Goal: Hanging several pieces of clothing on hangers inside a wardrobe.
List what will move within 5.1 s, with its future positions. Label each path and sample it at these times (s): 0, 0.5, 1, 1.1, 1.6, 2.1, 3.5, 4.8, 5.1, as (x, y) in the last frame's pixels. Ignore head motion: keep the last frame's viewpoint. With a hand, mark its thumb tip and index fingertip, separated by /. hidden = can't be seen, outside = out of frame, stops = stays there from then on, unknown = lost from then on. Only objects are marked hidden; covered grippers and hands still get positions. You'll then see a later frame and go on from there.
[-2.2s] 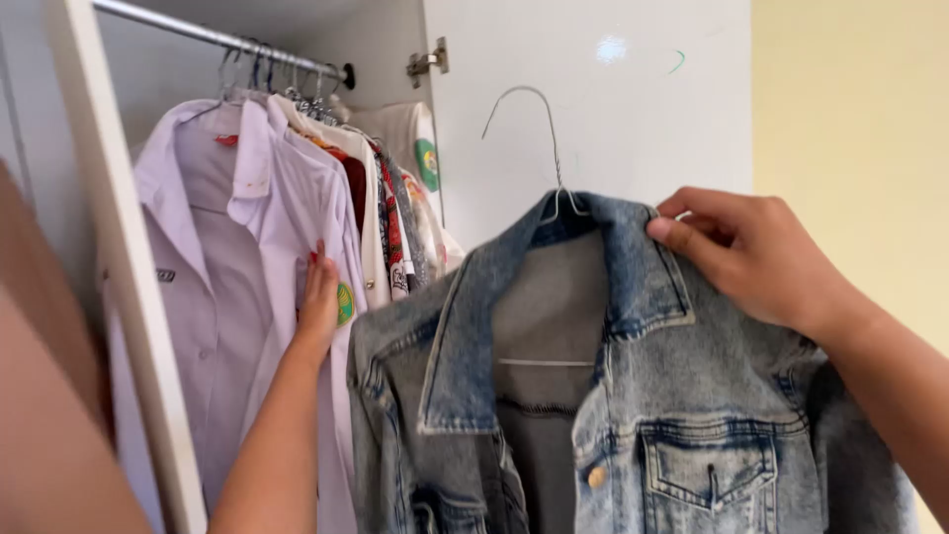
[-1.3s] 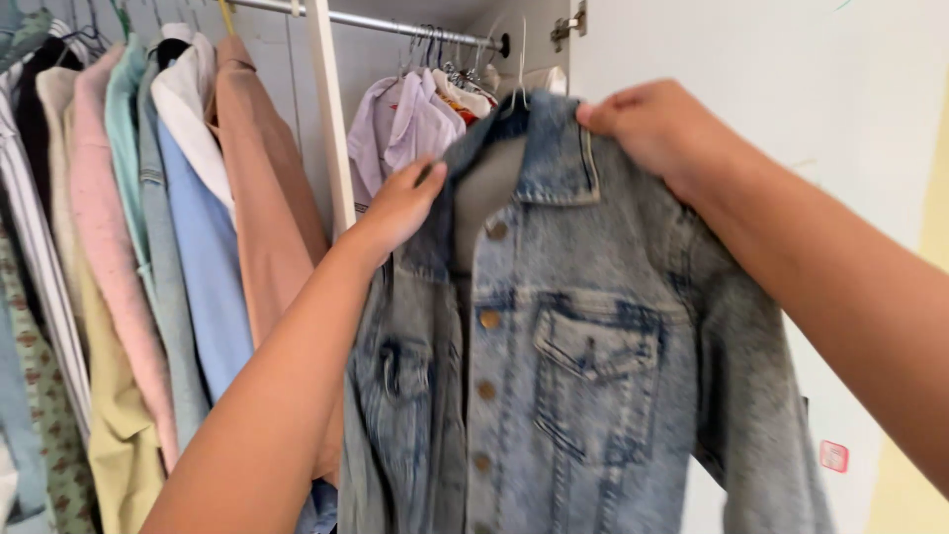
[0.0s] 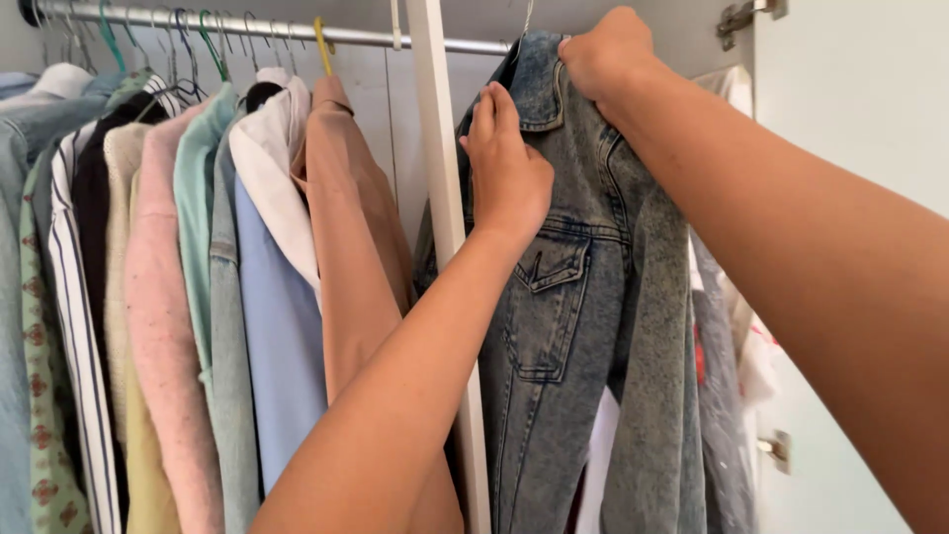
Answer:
faded denim jacket on a wire hanger: (578, 297) (515, 270) (481, 281) (487, 282) (482, 319) (518, 345) (659, 497) hidden hidden
left hand: (523, 144)/(494, 82) (481, 98)/(453, 51) (469, 143)/(441, 102) (475, 137)/(464, 114) (467, 120)/(430, 100) (514, 231)/(484, 187) outside unknown
right hand: (559, 45)/(585, 51) (473, 45)/(494, 44) (450, 98)/(474, 95) (461, 91)/(476, 97) (444, 113)/(440, 133) (563, 202)/(530, 187) unknown

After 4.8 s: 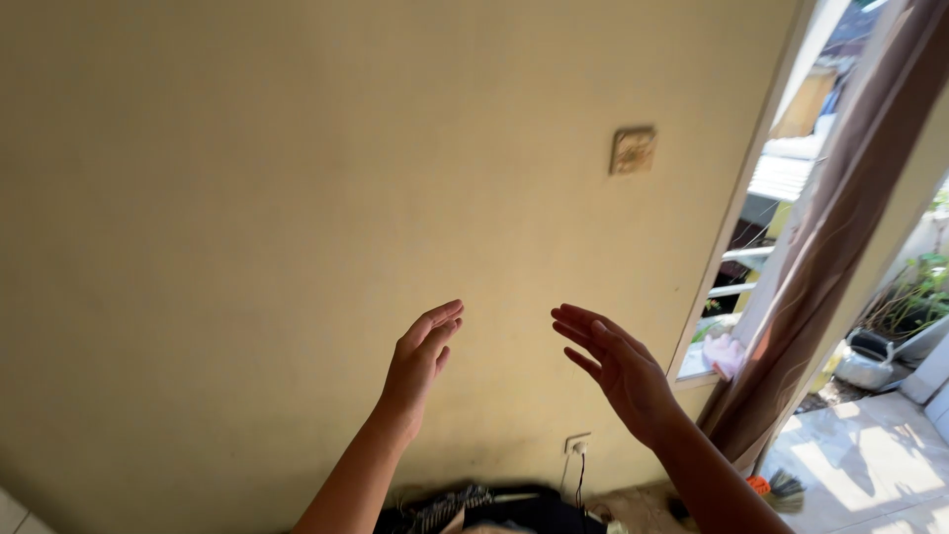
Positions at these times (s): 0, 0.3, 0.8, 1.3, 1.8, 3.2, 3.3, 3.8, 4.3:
beige collared zip jacket on a wire hanger: hidden outside outside outside outside outside outside outside (492, 521)
left hand: (453, 321)/(462, 304) (435, 429)/(444, 410) outside outside outside outside outside outside outside
right hand: (599, 325)/(565, 309) (564, 420)/(537, 405) outside outside outside outside outside outside (536, 513)/(536, 482)

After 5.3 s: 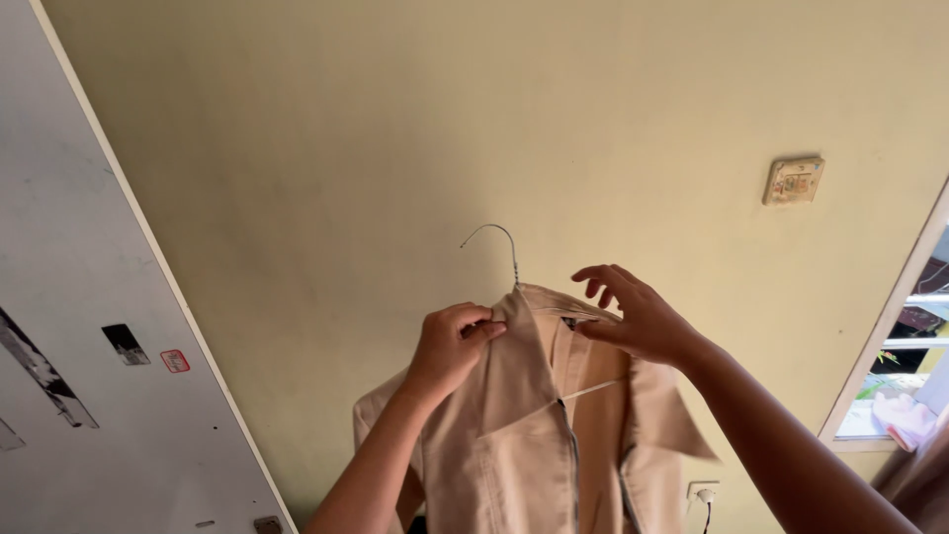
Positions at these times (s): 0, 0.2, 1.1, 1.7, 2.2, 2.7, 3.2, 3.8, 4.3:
beige collared zip jacket on a wire hanger: (534, 438) (510, 426) (514, 417) (500, 424) (452, 426) (248, 446) outside outside outside
left hand: (504, 326)/(497, 324) (484, 308)/(476, 304) (479, 279)/(468, 281) (437, 293)/(423, 291) (332, 304)/(324, 299) outside outside unknown
right hand: (576, 327)/(573, 284) (592, 328)/(602, 287) (552, 272)/(563, 270) (558, 266)/(570, 272) (494, 287)/(513, 296) (297, 261)/(302, 275) outside unknown

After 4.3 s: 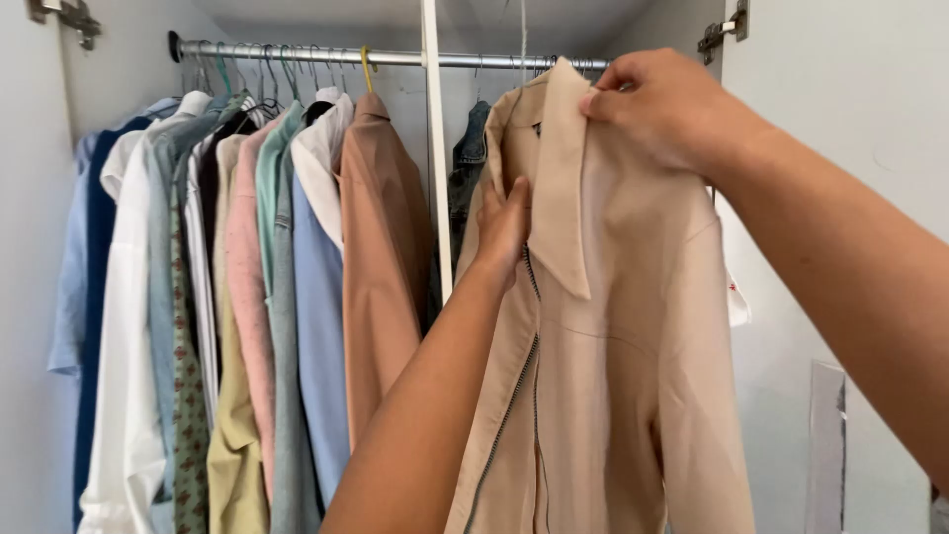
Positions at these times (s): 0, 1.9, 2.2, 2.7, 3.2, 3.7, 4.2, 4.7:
faded denim jacket on a wire hanger: (467, 163) (467, 163) (467, 163) (467, 163) (592, 194) (497, 249) (497, 249) (557, 238)
beige collared zip jacket on a wire hanger: (608, 326) (480, 295) (472, 294) (478, 276) (532, 267) (460, 292) (500, 303) (499, 322)
bunch of lavender, white and patterned shirts on hangers: (614, 309) (614, 309) (614, 309) (591, 244) (640, 246) (565, 264) (593, 285) (610, 307)
left hand: (520, 177)/(486, 178) (469, 114)/(457, 110) (466, 102)/(444, 90) (485, 120)/(461, 96) (560, 134)/(566, 106) (484, 135)/(493, 124) (502, 187)/(528, 160) (508, 232)/(530, 209)

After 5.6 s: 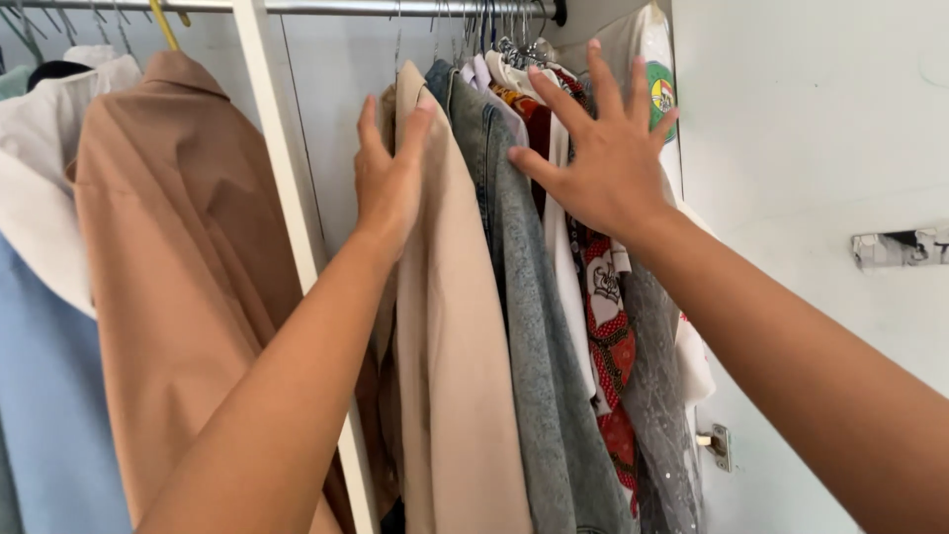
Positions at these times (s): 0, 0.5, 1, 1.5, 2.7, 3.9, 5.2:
faded denim jacket on a wire hanger: (531, 319) (520, 348) (499, 386) (544, 353) stops
beige collared zip jacket on a wire hanger: (452, 326) (439, 336) (425, 381) (481, 475) stops
bunch of lavender, white and patterned shirts on hangers: (586, 282) (578, 318) (561, 388) (593, 348) stops
left hand: (426, 111)/(370, 95) (474, 154)/(465, 103) (394, 214)/(382, 177) (449, 385)/(454, 333) unknown
right hand: (516, 163)/(529, 91) (501, 167)/(501, 89) (464, 253)/(461, 177) (638, 484)/(628, 403) unknown

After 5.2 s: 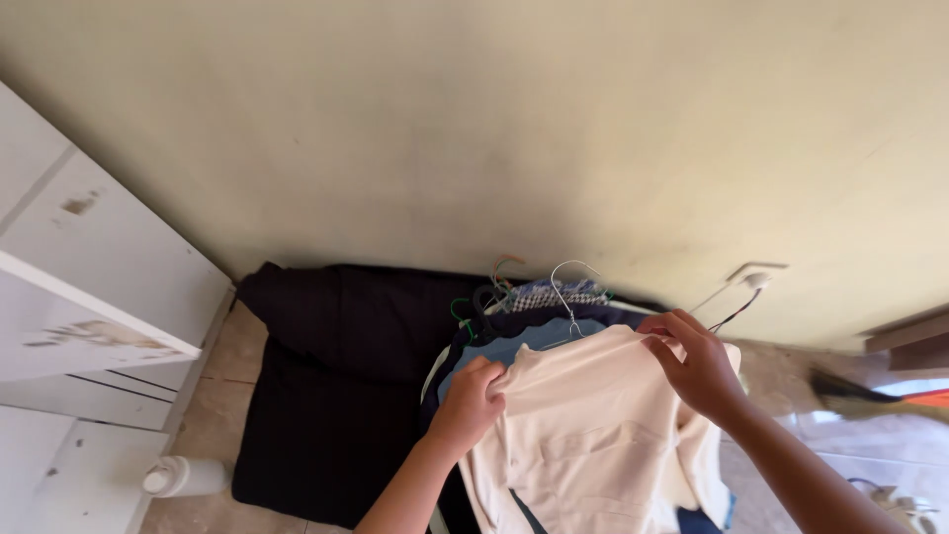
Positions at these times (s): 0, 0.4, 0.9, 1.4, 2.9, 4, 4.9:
cream high-neck top on a wire hanger: (586, 438) (614, 307) hidden hidden hidden hidden hidden
left hand: (500, 396)/(503, 377) (421, 261)/(447, 206) unknown
right hand: (648, 341)/(645, 330) (745, 157)/(736, 135) unknown

